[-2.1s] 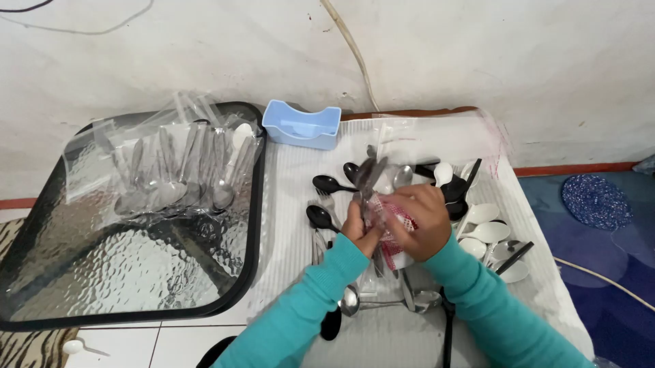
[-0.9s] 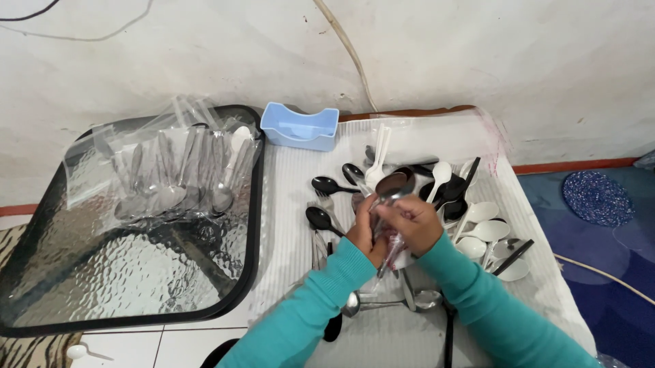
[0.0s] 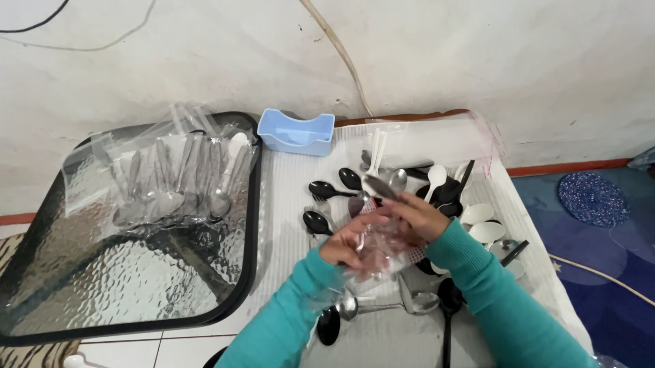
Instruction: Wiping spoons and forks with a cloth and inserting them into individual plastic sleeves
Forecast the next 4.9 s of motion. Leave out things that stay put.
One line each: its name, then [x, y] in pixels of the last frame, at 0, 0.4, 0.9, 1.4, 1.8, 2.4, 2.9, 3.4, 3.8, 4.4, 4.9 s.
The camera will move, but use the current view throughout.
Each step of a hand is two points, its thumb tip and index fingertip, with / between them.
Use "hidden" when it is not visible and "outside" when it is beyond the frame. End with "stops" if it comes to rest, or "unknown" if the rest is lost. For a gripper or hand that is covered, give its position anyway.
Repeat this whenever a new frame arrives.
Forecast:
pair of metal spoons: [401, 202] [398, 208] [426, 190] [410, 188] [402, 196] [391, 227] [391, 222] [389, 226] [368, 213] [361, 202] [353, 197]
clear plastic sleeve: [363, 256] [341, 262] [384, 180] [366, 215] [309, 190] [309, 192] [314, 200] [320, 203] [330, 191] stops
left hand: [362, 265]/[386, 213] [333, 248]/[368, 182] [361, 211]/[374, 192] [354, 204]/[365, 201] [326, 193]/[335, 187] [328, 192]/[337, 185] [355, 203]/[343, 184] [360, 209]/[352, 197] [330, 197]/[322, 185] [359, 202]/[350, 216] [361, 203]/[359, 205]
right hand: [385, 204]/[379, 202] [387, 229]/[384, 212] [403, 189]/[414, 189] [386, 199]/[396, 192] [398, 193]/[385, 196] [382, 220]/[377, 229] [381, 217]/[378, 226] [380, 222]/[383, 237] [386, 222]/[371, 206] [385, 209]/[382, 199] [390, 202]/[388, 193]

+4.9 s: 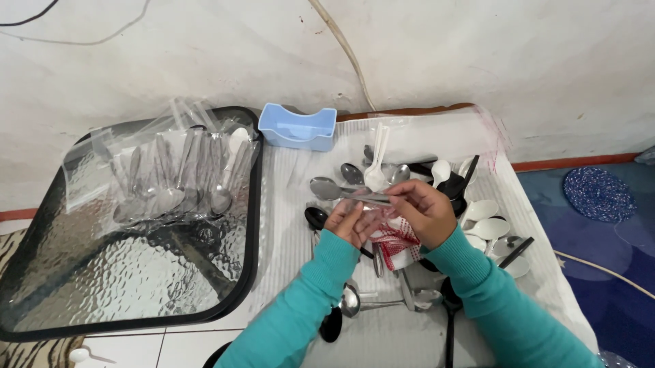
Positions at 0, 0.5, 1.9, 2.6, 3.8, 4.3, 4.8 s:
pair of metal spoons: [355, 194] [354, 195] [439, 262] [390, 220] [374, 218] [378, 232] [382, 225]
clear plastic sleeve: [333, 184] [351, 197] [440, 247] [394, 189] [378, 200] [365, 204] [381, 201]
left hand: [363, 200]/[361, 202] [377, 211]/[377, 195] [421, 292]/[432, 260] [395, 233]/[388, 224] [395, 229]/[386, 214] [397, 233]/[389, 229] [392, 234]/[385, 231]
right hand: [393, 199]/[391, 190] [394, 197]/[396, 186] [441, 198]/[435, 167] [382, 212]/[382, 199] [380, 215]/[378, 205] [371, 236]/[373, 218] [380, 212]/[384, 205]

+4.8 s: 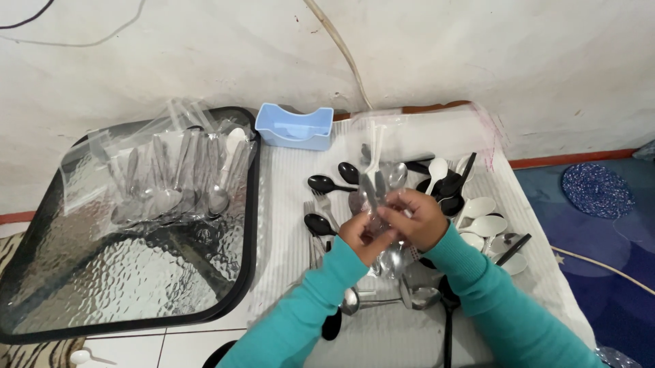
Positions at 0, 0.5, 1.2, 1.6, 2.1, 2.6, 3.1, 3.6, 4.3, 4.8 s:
pair of metal spoons: [381, 223] [386, 220] [355, 197] [350, 203] [364, 204] [366, 205] [351, 208] [344, 191] [353, 187] [383, 214]
clear plastic sleeve: [379, 199] [386, 199] [336, 188] [322, 209] [336, 214] [334, 215] [326, 195] [332, 160] [349, 165] [389, 194]
left hand: [390, 232]/[384, 229] [387, 224]/[384, 224] [351, 197]/[352, 204] [365, 202]/[351, 196] [373, 197]/[378, 199] [381, 218]/[381, 201] [376, 198]/[372, 210] [349, 198]/[347, 203] [348, 198]/[348, 203] [383, 221]/[377, 229]
right hand: [378, 210]/[382, 204] [385, 201]/[386, 198] [380, 212]/[378, 196] [390, 195]/[390, 187] [410, 187]/[408, 184] [420, 182]/[422, 184] [391, 200]/[388, 204] [366, 221]/[376, 217] [367, 226]/[367, 222] [376, 205]/[375, 197]

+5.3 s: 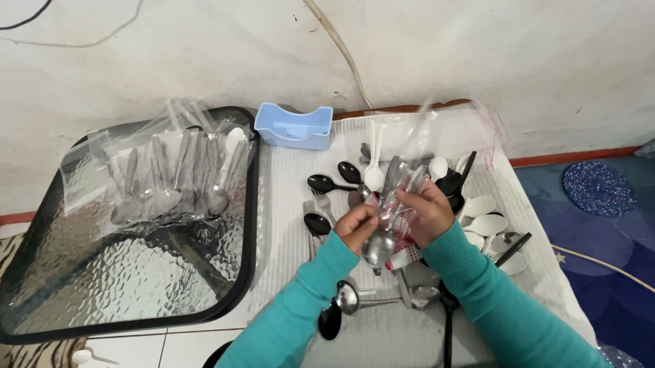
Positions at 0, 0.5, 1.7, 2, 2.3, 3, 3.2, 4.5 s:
pair of metal spoons: [391, 210] [381, 213] [398, 225] [388, 238] [378, 245] [364, 238] [364, 238] [383, 224]
clear plastic sleeve: [400, 186] [386, 184] [398, 205] [383, 210] [383, 216] [366, 211] [365, 217] [383, 209]
left hand: [378, 213]/[382, 216] [379, 214]/[383, 214] [385, 234]/[385, 209] [371, 209]/[372, 201] [361, 201]/[362, 198] [345, 193]/[343, 192] [345, 194]/[343, 191] [373, 219]/[343, 184]
right hand: [396, 191]/[404, 185] [412, 180]/[411, 169] [397, 198]/[398, 175] [390, 201]/[394, 189] [390, 196]/[391, 182] [382, 200]/[382, 176] [382, 208]/[383, 177] [415, 174]/[411, 170]

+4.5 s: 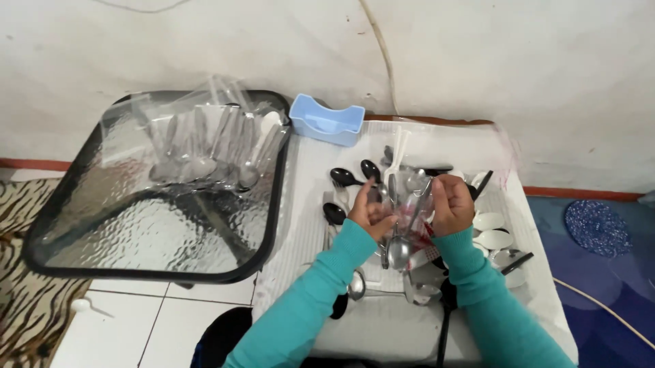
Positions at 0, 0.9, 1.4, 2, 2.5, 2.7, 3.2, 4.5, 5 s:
pair of metal spoons: [403, 223] [185, 156] [172, 152] [171, 165] stops
clear plastic sleeve: [405, 210] [184, 147] [172, 145] [171, 158] stops
red and white checkered cloth: [416, 237] [416, 237] [416, 237] [416, 237] [407, 247] [399, 238] [417, 209] [431, 222] [415, 230]
white plastic spoon: hidden hidden [330, 287] [330, 287] [330, 287] [330, 287] [330, 287] [365, 248] [368, 221]
black plastic spoon: [340, 218] [340, 218] [340, 218] [340, 218] [340, 218] [340, 218] [340, 218] [367, 221] [361, 191]
large black spoon: [340, 305] [340, 305] [340, 305] [340, 305] [340, 305] [340, 305] [340, 305] [359, 283] [364, 293]
left hand: [394, 218]/[370, 181] [172, 144]/[157, 127] [210, 166]/[203, 143] [206, 174]/[194, 146] [413, 217]/[407, 190] [401, 233]/[392, 199] [382, 216]/[375, 187] [362, 225]/[360, 218] [363, 195]/[358, 173]
right hand: [442, 182]/[438, 178] [203, 151]/[199, 138] [262, 192]/[258, 184] [403, 198]/[397, 184] [384, 253]/[380, 215] [394, 251]/[383, 211] [410, 212]/[416, 181] [407, 221]/[389, 201] [393, 216]/[395, 202]

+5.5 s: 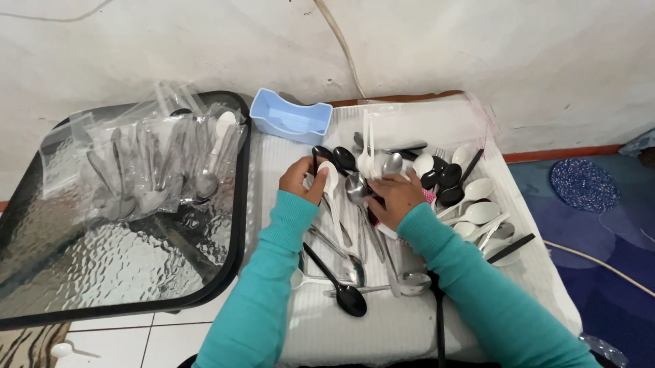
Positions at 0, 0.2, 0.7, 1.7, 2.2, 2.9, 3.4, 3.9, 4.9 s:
red and white checkered cloth: [391, 215] [391, 215] [391, 215] [398, 214] [395, 195] [395, 195] [405, 226] [360, 187] [362, 172]
white plastic spoon: [332, 199] [329, 198] [326, 184] [337, 176] [332, 173] [357, 184] [368, 198] [318, 179] [338, 184]
white plastic spoon: [368, 151] [373, 154] [359, 199] [345, 174] [340, 172] [361, 182] [374, 196] [322, 177] [341, 183]
left hand: [325, 169]/[325, 164] [321, 166]/[321, 164] [332, 168]/[341, 165] [346, 176]/[357, 182] [339, 174]/[349, 183] [380, 211]/[371, 187] [392, 217]/[387, 212] [340, 174]/[339, 187] [357, 183]/[353, 177]
right hand: [368, 200]/[367, 181] [371, 190]/[371, 168] [383, 181]/[384, 176] [391, 198]/[406, 193] [395, 199]/[395, 169] [419, 187]/[409, 148] [422, 171]/[413, 153] [359, 207]/[370, 180] [343, 223]/[351, 168]

